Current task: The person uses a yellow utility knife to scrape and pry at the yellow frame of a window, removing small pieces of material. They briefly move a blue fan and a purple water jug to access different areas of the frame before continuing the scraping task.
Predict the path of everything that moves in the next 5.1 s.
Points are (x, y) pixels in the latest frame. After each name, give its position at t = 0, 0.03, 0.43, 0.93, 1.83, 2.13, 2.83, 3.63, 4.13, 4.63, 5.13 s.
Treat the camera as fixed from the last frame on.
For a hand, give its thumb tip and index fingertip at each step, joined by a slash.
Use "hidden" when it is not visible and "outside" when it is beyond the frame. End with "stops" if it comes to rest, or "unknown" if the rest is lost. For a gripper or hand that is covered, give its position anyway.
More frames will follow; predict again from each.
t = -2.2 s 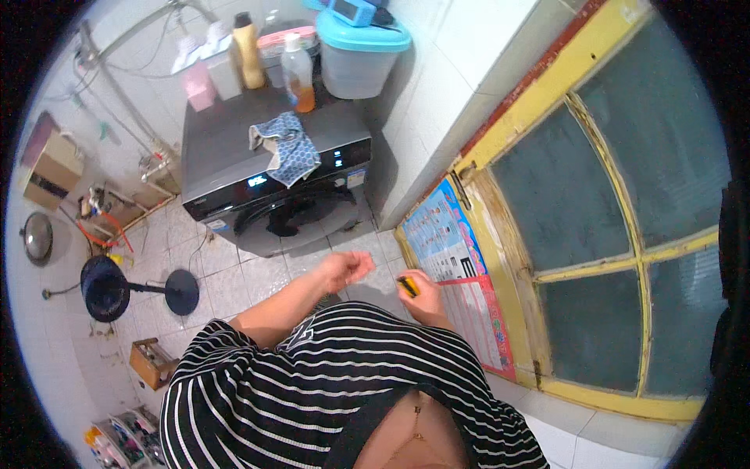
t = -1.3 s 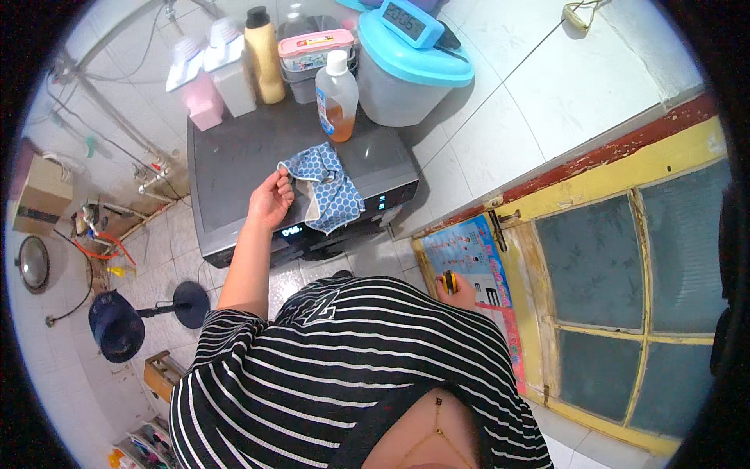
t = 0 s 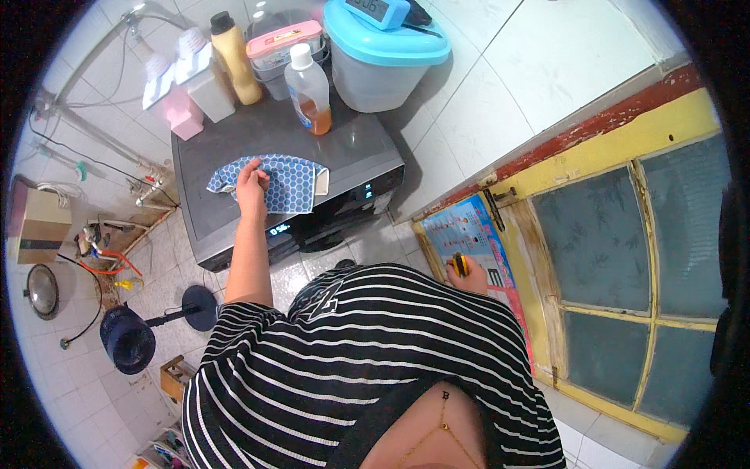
yellow utility knife: (461, 266) (462, 266) (470, 271) (497, 273) (462, 262) (383, 267) (201, 303) (147, 313) (144, 303) (152, 311) (177, 287)
left hand: (255, 168)/(258, 158) (255, 169)/(257, 159) (252, 170)/(243, 159) (331, 148)/(331, 133) (277, 288)/(282, 279) (199, 351)/(192, 340) (183, 439)/(186, 431) (133, 366)/(141, 360) (142, 355)/(156, 349) (155, 360)/(160, 360) (156, 357)/(153, 365)
right hand: (447, 268)/(453, 262) (448, 268)/(454, 262) (457, 274)/(462, 267) (488, 273)/(495, 272) (448, 270)/(455, 265) (375, 280)/(378, 272) (201, 315)/(200, 308) (141, 320)/(141, 311) (138, 310)/(137, 298) (147, 318)/(143, 305) (170, 292)/(171, 282)

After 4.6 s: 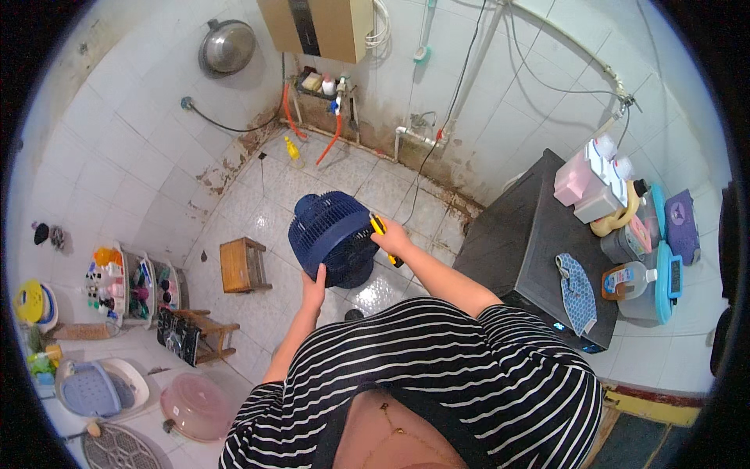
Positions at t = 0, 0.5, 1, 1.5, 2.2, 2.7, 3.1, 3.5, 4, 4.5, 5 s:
yellow utility knife: (383, 237) (420, 249) (442, 277) (453, 291) (425, 309) (366, 287) (336, 243) (333, 231) (366, 269) (401, 310) (349, 248)
dark blue pedestal fan: (334, 238) (341, 232) (346, 229) (343, 229) (346, 228) (343, 191) (344, 184) (342, 189) (347, 193) (355, 207) (329, 218)
left hand: (323, 265)/(313, 264) (330, 266)/(302, 260) (350, 263)/(318, 228) (323, 242)/(303, 216) (357, 239)/(354, 203) (327, 172)/(329, 148) (329, 162)/(329, 141) (328, 172)/(326, 147) (332, 185)/(328, 156) (337, 218)/(336, 188) (313, 213)/(296, 178)
right hand: (372, 236)/(375, 219) (409, 244)/(414, 237) (434, 282)/(436, 278) (441, 296)/(444, 294) (417, 310)/(423, 305) (368, 295)/(366, 287) (339, 252)/(337, 245) (322, 237)/(327, 220) (324, 240)/(326, 228) (394, 310)/(399, 308) (345, 253)/(346, 241)

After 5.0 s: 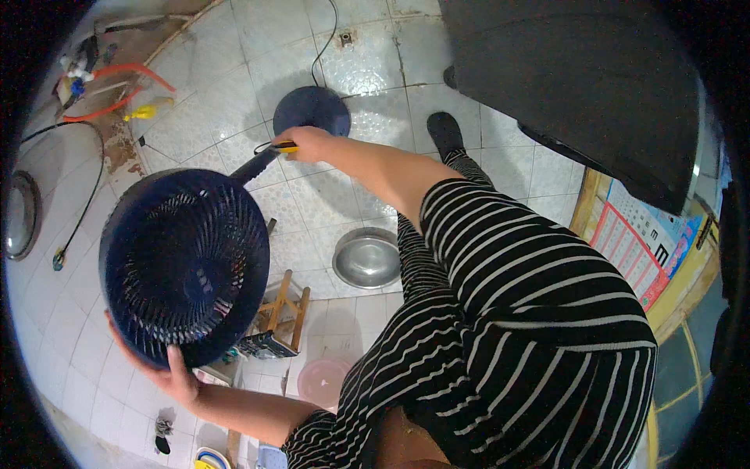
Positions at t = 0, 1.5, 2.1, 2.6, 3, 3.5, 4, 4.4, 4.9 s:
yellow utility knife: (286, 148) (492, 188) (531, 165) (564, 174) (559, 166) (567, 190) hidden hidden hidden
dark blue pedestal fan: (191, 260) (218, 267) (236, 298) (232, 294) (235, 300) (233, 302) (234, 305) stops
left hand: (171, 344)/(113, 322) (236, 341)/(164, 321) (263, 307)/(189, 295) (264, 296)/(188, 282) (257, 302)/(184, 289) (250, 301)/(177, 291) unknown
right hand: (289, 161)/(275, 145) (495, 197)/(495, 186) (518, 182)/(525, 168) (552, 186)/(562, 182) (542, 180)/(552, 170) (555, 200)/(562, 192) (560, 194)/(561, 188) (557, 194)/(560, 188) (554, 184)/(555, 178)

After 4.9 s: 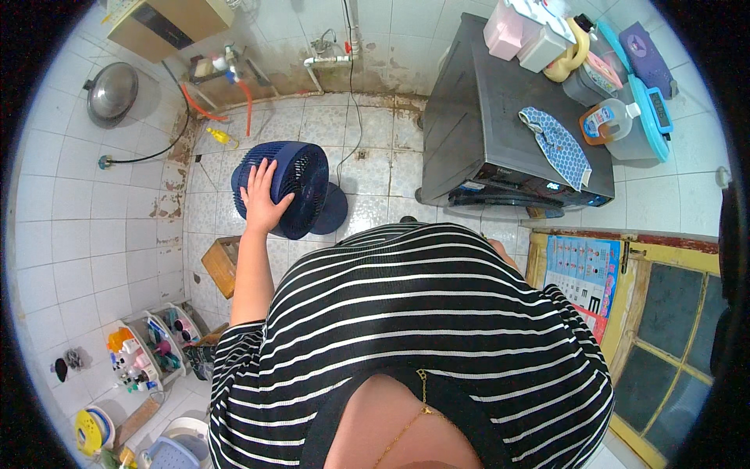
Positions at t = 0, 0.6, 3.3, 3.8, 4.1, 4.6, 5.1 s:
yellow utility knife: hidden (475, 189) hidden hidden hidden (451, 100) (497, 172)
dark blue pedestal fan: (290, 188) (294, 183) (253, 218) (262, 206) (271, 203) (298, 184) (298, 184)
right hand: (476, 246)/(479, 247) (454, 184)/(454, 175) unknown

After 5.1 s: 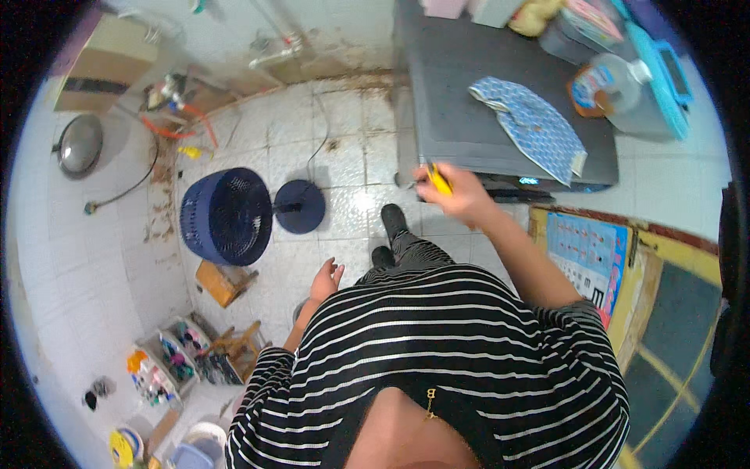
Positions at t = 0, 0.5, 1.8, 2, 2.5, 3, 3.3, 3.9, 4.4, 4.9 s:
yellow utility knife: (438, 179) (531, 276) (655, 327) (713, 327) hidden hidden hidden hidden hidden hidden
left hand: (343, 268)/(332, 260) (379, 292)/(373, 276) (652, 234)/(654, 233) (689, 256)/(692, 258) unknown
right hand: (420, 192)/(419, 176) (521, 278)/(526, 268) (659, 319)/(656, 321) (714, 320)/(715, 324) unknown

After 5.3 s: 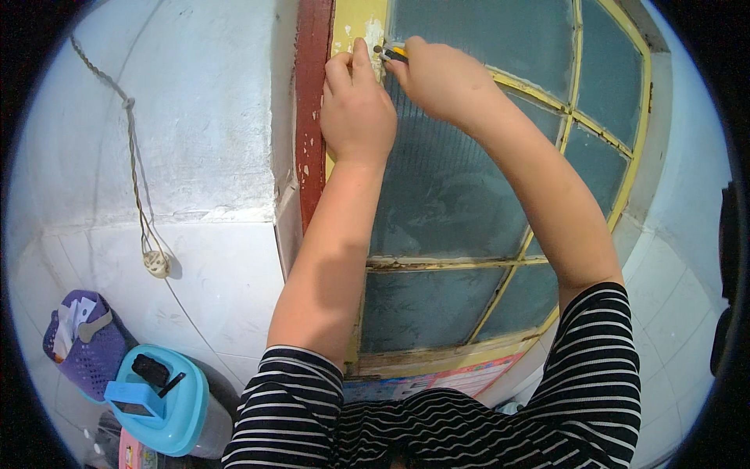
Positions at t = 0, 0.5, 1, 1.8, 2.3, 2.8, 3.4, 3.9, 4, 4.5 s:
yellow utility knife: (398, 54) (413, 78) (403, 80) (454, 73) (415, 91) (411, 86) (404, 99) (408, 100) (407, 99) (395, 76)
left hand: (372, 75)/(360, 43) (372, 74)/(360, 42) (371, 78)/(369, 49) (364, 86)/(366, 54) (358, 73)/(350, 44) (359, 71)/(352, 43) (362, 69)/(355, 43) (366, 58)/(365, 38) (365, 63)/(368, 43) (368, 67)/(370, 46)
right hand: (395, 65)/(415, 71) (391, 74)/(414, 81) (384, 86)/(408, 88) (458, 84)/(458, 68) (415, 96)/(417, 102) (409, 86)/(414, 101) (397, 82)/(399, 111) (404, 75)/(397, 109) (404, 73)/(398, 108) (395, 87)/(413, 103)

